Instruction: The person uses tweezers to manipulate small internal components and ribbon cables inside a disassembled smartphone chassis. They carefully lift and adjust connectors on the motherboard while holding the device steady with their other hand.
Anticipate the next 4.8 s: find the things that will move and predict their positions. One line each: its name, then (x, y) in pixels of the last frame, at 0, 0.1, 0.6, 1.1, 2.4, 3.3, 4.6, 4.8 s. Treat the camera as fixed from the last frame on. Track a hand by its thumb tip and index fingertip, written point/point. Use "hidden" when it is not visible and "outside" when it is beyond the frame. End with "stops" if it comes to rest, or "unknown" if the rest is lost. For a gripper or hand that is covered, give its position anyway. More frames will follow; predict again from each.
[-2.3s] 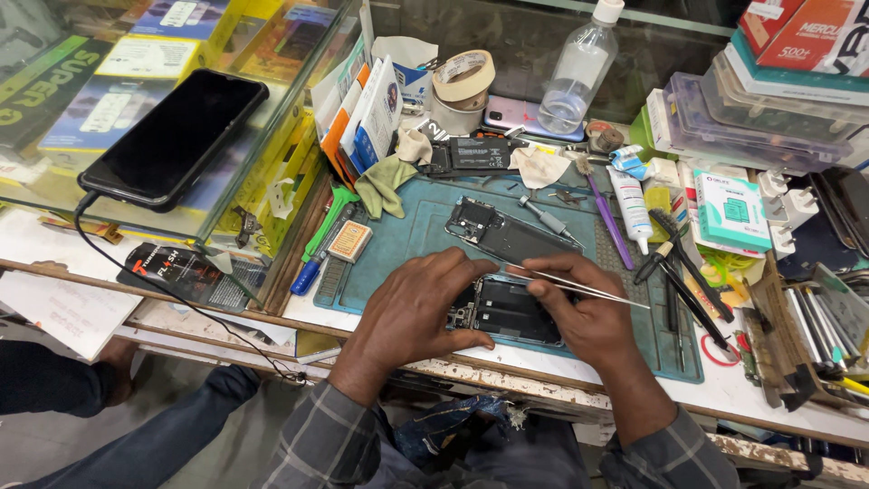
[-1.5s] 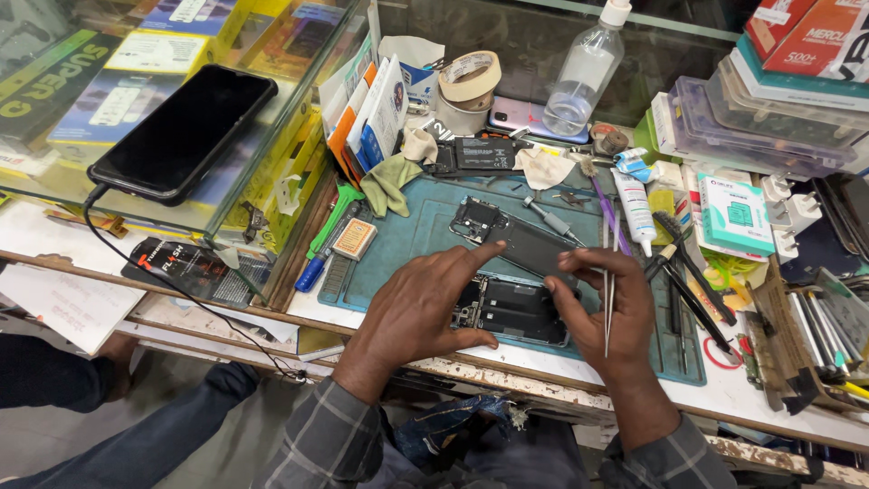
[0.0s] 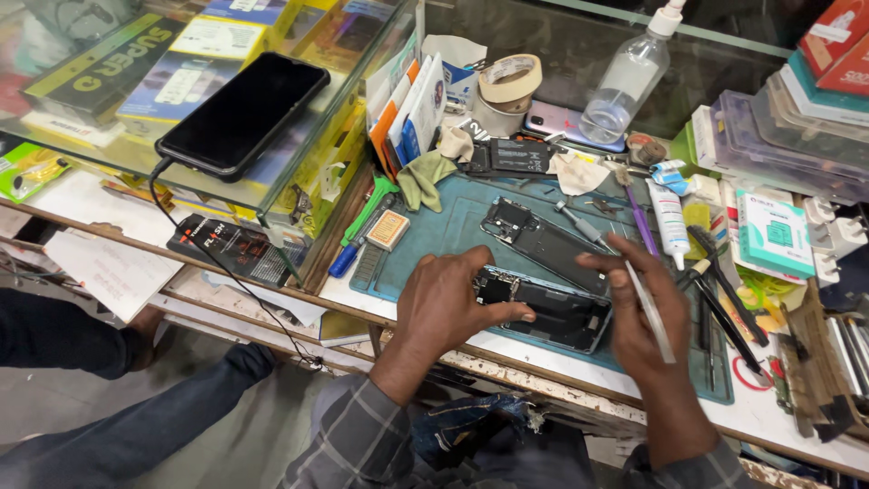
open blue smartphone chassis: (540, 307) (542, 306) (530, 303) (529, 302) (526, 303) (521, 302) stops
metal tweezers: (645, 299) (649, 284) (582, 292) (569, 303) (561, 299) stops
left hand: (533, 323)/(480, 283) (532, 322)/(479, 280) (529, 319)/(480, 279) (528, 316)/(478, 286) (526, 313)/(478, 280) (520, 307)/(474, 287) (516, 300)/(478, 278) (519, 300)/(476, 278)
right hand: (614, 270)/(613, 239) (616, 270)/(610, 229) (533, 283)/(526, 262) (528, 293)/(526, 272) (519, 291)/(519, 271) (517, 294)/(517, 276) (507, 292)/(514, 276) (515, 300)/(518, 272)

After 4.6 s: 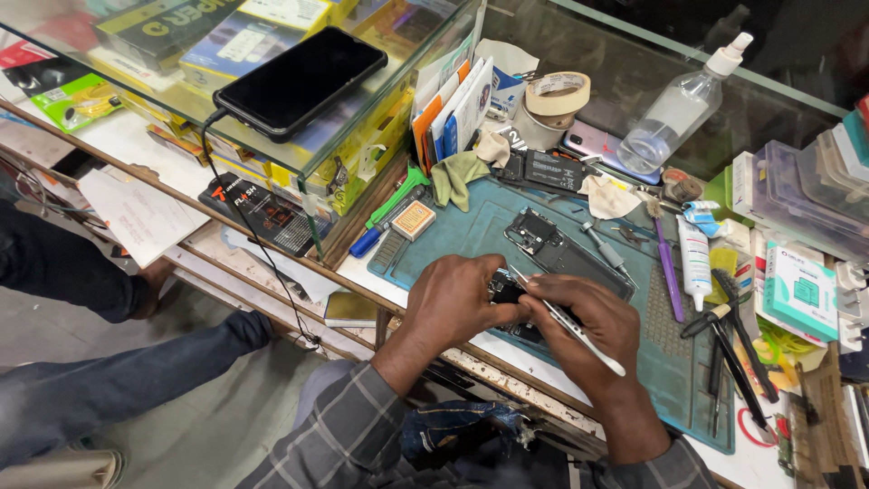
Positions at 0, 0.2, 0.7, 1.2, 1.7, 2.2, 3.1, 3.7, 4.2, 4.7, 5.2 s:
open blue smartphone chassis: (538, 312) (537, 313) (548, 317) (503, 381) outside outside outside outside outside stops
metal tweezers: (568, 322) (574, 320) (614, 338) (608, 396) (501, 475) (446, 467) (430, 481) (421, 473) (422, 470) (422, 470) (430, 488)
left hand: (531, 313)/(495, 285) (533, 314)/(493, 285) (540, 328)/(504, 281) (456, 426)/(465, 335) (376, 451)/(410, 426) (361, 466)/(390, 447) (375, 481)/(404, 467) (377, 482)/(405, 466) (379, 485)/(404, 470) stops
right hand: (524, 304)/(534, 289) (531, 313)/(540, 285) (570, 324)/(572, 295) (550, 377)/(557, 354) (484, 466)/(483, 423) (433, 477)/(434, 432) (424, 488)/(414, 465) (424, 480)/(410, 457) (420, 469)/(419, 453) (432, 485)/(419, 464) outside/(417, 478)

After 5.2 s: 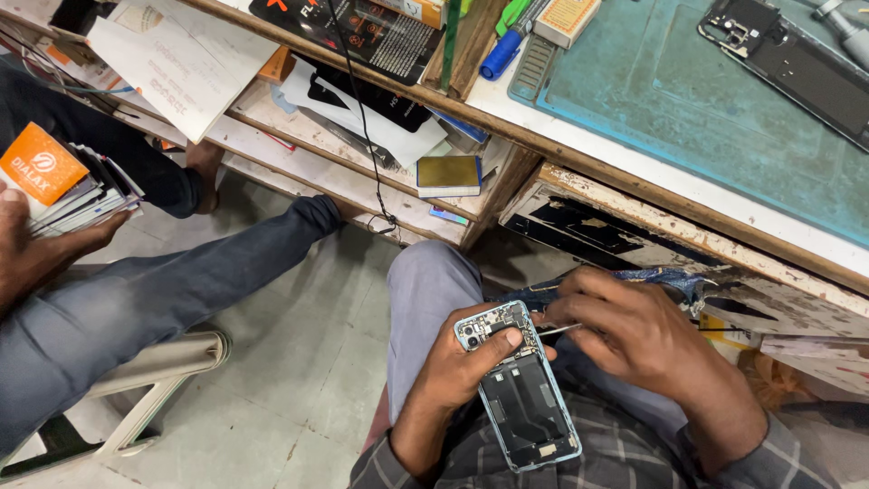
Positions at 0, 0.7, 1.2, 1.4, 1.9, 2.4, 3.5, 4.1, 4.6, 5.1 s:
right hand: (569, 339)/(557, 318) (568, 328)/(560, 303) (566, 330)/(562, 311) (567, 327)/(562, 311) (563, 315)/(560, 302) (573, 328)/(561, 311) (562, 317)/(554, 304) (566, 321)/(555, 308) (563, 332)/(556, 313) (566, 324)/(552, 307)

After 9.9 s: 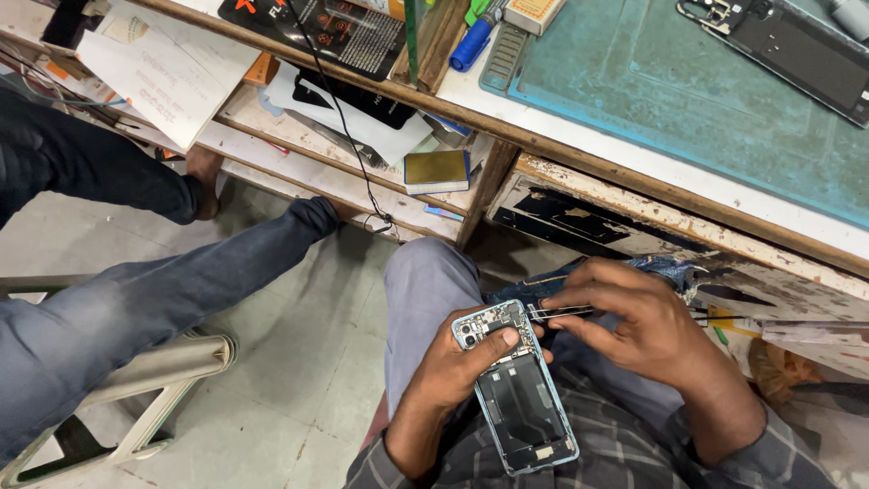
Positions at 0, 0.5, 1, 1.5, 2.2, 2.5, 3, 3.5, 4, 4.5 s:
right hand: (560, 331)/(554, 304) (546, 325)/(545, 299) (549, 319)/(547, 302) (547, 313)/(541, 299) (550, 320)/(541, 299) (561, 316)/(541, 298) (547, 324)/(544, 305) (554, 312)/(542, 298) (550, 326)/(542, 303) (552, 316)/(543, 298)

